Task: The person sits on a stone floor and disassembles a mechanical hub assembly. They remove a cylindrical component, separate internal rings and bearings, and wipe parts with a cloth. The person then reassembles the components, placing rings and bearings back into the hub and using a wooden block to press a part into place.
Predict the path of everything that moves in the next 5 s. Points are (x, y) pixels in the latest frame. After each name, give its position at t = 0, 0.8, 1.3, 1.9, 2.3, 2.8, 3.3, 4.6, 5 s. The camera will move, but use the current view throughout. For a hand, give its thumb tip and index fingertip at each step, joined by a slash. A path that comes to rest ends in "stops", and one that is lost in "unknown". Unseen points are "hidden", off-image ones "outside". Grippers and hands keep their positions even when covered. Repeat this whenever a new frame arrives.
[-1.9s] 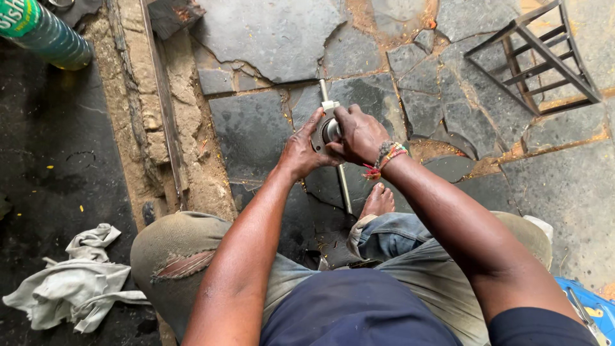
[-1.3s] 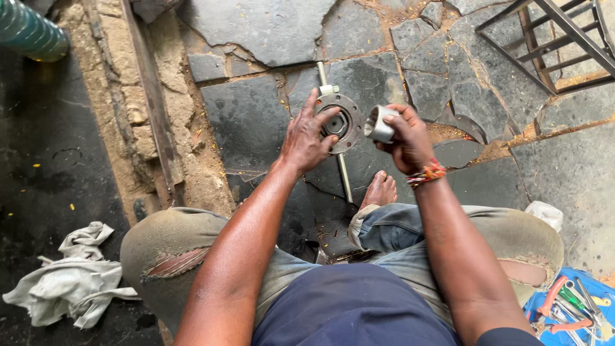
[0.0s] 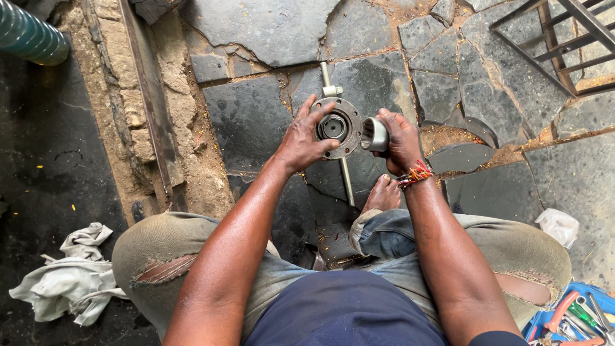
large silver socket: (375, 135) (203, 119) (71, 206) (57, 221) stops
left hand: (339, 148)/(333, 105) (228, 137)/(193, 96) (97, 197)/(53, 189) (311, 160)/(306, 104) (315, 167)/(311, 105) stops
right hand: (384, 110)/(377, 119) (350, 120)/(361, 103) (328, 140)/(330, 110) (324, 149)/(334, 114) (322, 148)/(331, 117) (325, 147)/(332, 114) (324, 148)/(332, 113) (324, 143)/(337, 117) (323, 144)/(331, 114)

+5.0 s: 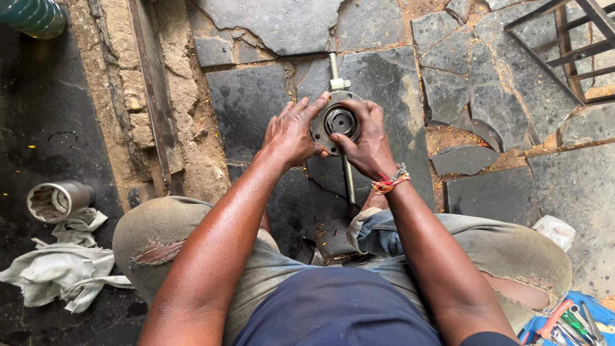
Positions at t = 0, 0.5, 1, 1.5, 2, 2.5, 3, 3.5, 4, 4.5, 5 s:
right hand: (335, 138)/(347, 107) (335, 139)/(348, 108) (329, 132)/(341, 108) (328, 132)/(331, 110) (332, 133)/(333, 107) (336, 132)/(346, 104) (336, 132)/(352, 101) (336, 131)/(345, 105) (332, 131)/(343, 104) (334, 132)/(345, 101) (330, 131)/(335, 107)

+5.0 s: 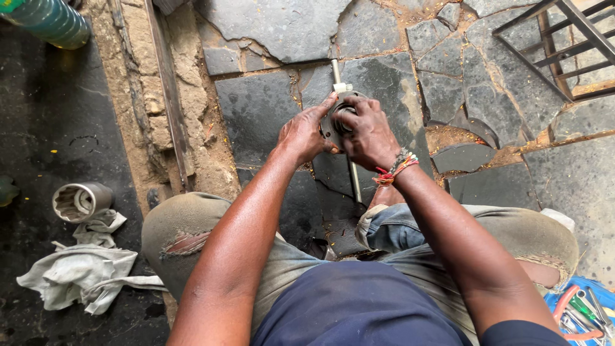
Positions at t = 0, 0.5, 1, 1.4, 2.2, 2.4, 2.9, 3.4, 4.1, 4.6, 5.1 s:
left hand: (336, 155)/(335, 95) (336, 155)/(335, 93) (338, 156)/(335, 95) (337, 156)/(335, 95) (332, 156)/(333, 95) (331, 158)/(331, 97) (333, 160)/(332, 102) (333, 160)/(333, 99) (335, 160)/(334, 100) (336, 127)/(315, 112) (336, 124)/(318, 110)
right hand: (342, 134)/(346, 111) (344, 135)/(349, 107) (344, 138)/(349, 109) (340, 133)/(347, 109) (338, 138)/(343, 116) (337, 137)/(338, 117) (332, 141)/(337, 119) (337, 137)/(340, 114) (347, 138)/(341, 117) (367, 124)/(371, 133) (358, 129)/(365, 139)

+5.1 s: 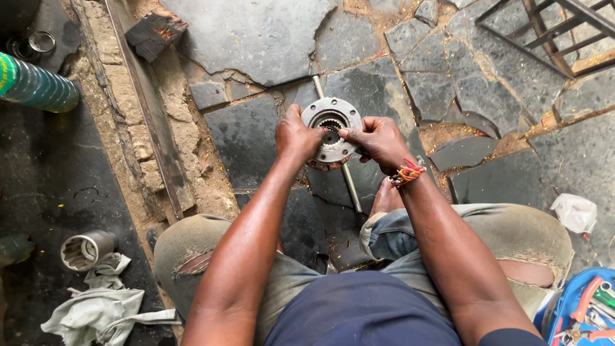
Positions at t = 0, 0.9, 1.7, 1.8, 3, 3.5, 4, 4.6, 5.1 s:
splined flange with bolt holes: (331, 130) (270, 100) (289, 129) (287, 126) (278, 132) (159, 140) (76, 140) stops
dark steel nut: hidden (335, 129) (325, 140) (323, 136) (315, 154) (346, 138) (298, 158) (191, 217) (104, 265)
orange notched seal retainer ring: (328, 160) (328, 160) (328, 160) (328, 160) (328, 160) (328, 160) (328, 160) (328, 160) (330, 125)
left hand: (325, 130)/(306, 120) (249, 112)/(248, 114) (285, 146)/(271, 109) (285, 148)/(270, 107) (295, 158)/(270, 97) (193, 172)/(126, 120) (163, 185)/(77, 148) (94, 263)/(72, 260) (308, 109)/(299, 112)
right hand: (344, 132)/(352, 141) (330, 135)/(322, 104) (300, 158)/(299, 121) (300, 156)/(299, 120) (327, 147)/(313, 126) (363, 128)/(348, 123) (294, 155)/(279, 145) (367, 101)/(364, 95) (353, 125)/(350, 120)

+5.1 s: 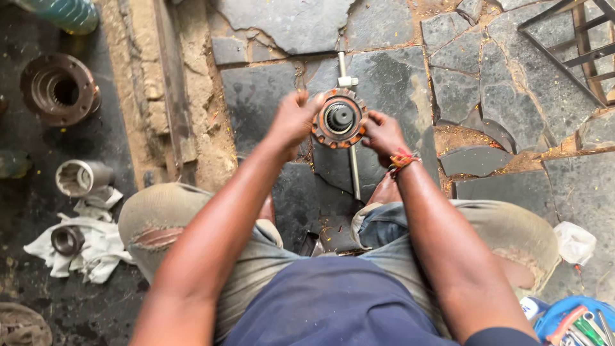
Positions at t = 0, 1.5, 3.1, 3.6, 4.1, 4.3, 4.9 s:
orange notched seal retainer ring: (339, 118) (345, 104) (124, 277) stops
left hand: (319, 99)/(309, 100) (304, 63)/(368, 64) (70, 235)/(6, 243) (326, 101)/(320, 114) (325, 121)/(323, 110) (330, 124)/(331, 112) (336, 123)/(334, 111)
right hand: (363, 122)/(360, 116) (413, 88)/(409, 78) (383, 117)/(384, 112) (365, 117)/(363, 119) (361, 139)/(365, 106) (350, 146)/(360, 107) (350, 146)/(362, 106)

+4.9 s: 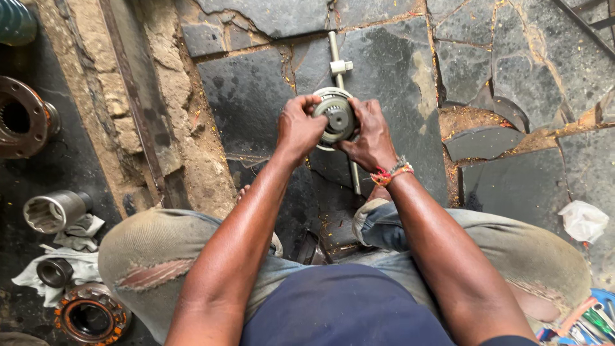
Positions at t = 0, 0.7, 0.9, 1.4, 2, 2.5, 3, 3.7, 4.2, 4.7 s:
flat steel washer: (333, 119) (385, 81) (398, 108) hidden hidden hidden (374, 150) (374, 150) (374, 150) hidden
tapered roller bearing: (332, 118) (332, 118) (332, 118) (331, 118) (328, 121) (326, 121) (327, 93) (6, 329) (95, 272) (49, 339)
left hand: (319, 119)/(317, 103) (319, 65)/(312, 57) (311, 90)/(293, 88) (334, 114)/(315, 110) (337, 117)/(305, 113) (333, 112)/(309, 107) (319, 94)/(301, 81) (24, 311)/outside (87, 276)/(71, 285) (218, 102)/(219, 106)
right hand: (336, 146)/(349, 99) (404, 84)/(399, 74) (405, 107)/(409, 103) (349, 114)/(348, 112) (347, 112)/(345, 112) (342, 104)/(340, 110) (346, 77)/(344, 80) unknown

